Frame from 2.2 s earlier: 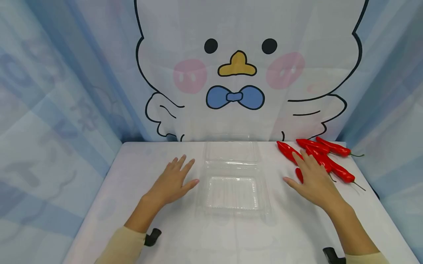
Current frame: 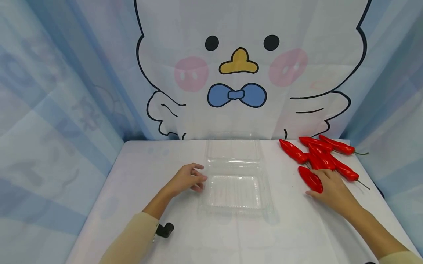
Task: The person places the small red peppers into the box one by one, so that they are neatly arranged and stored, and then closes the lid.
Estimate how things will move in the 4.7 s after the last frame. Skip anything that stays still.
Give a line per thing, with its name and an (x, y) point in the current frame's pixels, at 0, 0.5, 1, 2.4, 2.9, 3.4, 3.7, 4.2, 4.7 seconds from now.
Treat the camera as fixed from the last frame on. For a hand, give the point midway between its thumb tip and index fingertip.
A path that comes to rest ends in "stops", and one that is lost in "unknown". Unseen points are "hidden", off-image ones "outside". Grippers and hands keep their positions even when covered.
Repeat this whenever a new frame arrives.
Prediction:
small red pepper: (311, 180) (310, 181) (311, 182) (313, 183) (313, 182) (309, 176) (303, 171) (291, 167) (272, 166)
right hand: (309, 184) (309, 186) (309, 187) (313, 186) (313, 185) (310, 179) (306, 175) (294, 170) (278, 168)

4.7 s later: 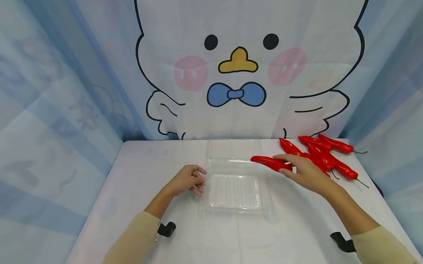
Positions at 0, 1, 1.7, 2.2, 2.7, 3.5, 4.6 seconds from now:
small red pepper: (272, 164) (236, 168) (234, 175) stops
right hand: (277, 167) (243, 168) (239, 175) (240, 177) (241, 177) stops

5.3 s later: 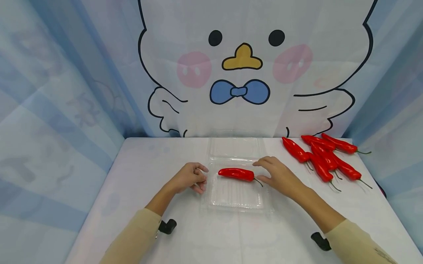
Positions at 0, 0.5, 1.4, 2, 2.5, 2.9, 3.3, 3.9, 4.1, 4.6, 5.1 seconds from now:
right hand: (256, 172) (270, 164) (293, 152) (296, 149) (294, 149) (295, 152) stops

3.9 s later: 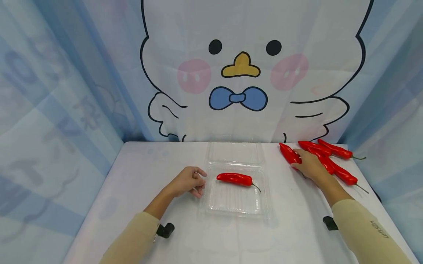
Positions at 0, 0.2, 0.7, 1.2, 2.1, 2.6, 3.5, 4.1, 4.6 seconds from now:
small red pepper: (290, 155) (290, 155) (289, 155) (289, 155) (288, 153) (277, 155) (253, 167) (240, 176) (238, 181)
right hand: (293, 158) (293, 158) (292, 158) (292, 158) (292, 158) (282, 159) (257, 170) (246, 178) (242, 184)

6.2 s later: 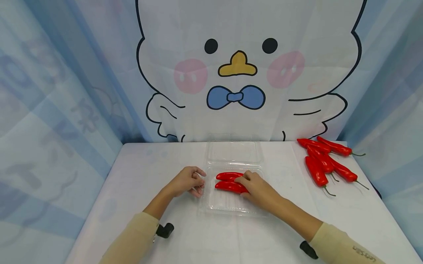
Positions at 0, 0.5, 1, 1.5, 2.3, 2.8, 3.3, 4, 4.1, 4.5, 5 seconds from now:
right hand: (239, 188) (240, 188) (240, 188) (241, 187) (254, 175) (278, 169) (300, 168) (310, 170) (310, 171) (312, 173) (312, 175)

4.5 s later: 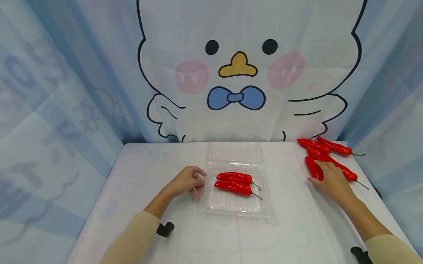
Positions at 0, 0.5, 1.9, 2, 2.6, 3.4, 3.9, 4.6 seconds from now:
small red pepper: (315, 169) (314, 171) (315, 170) (315, 170) (312, 171) (300, 168) (284, 167) (260, 172)
right hand: (312, 173) (312, 175) (316, 176) (315, 176) (312, 176) (300, 172) (287, 170) (263, 176)

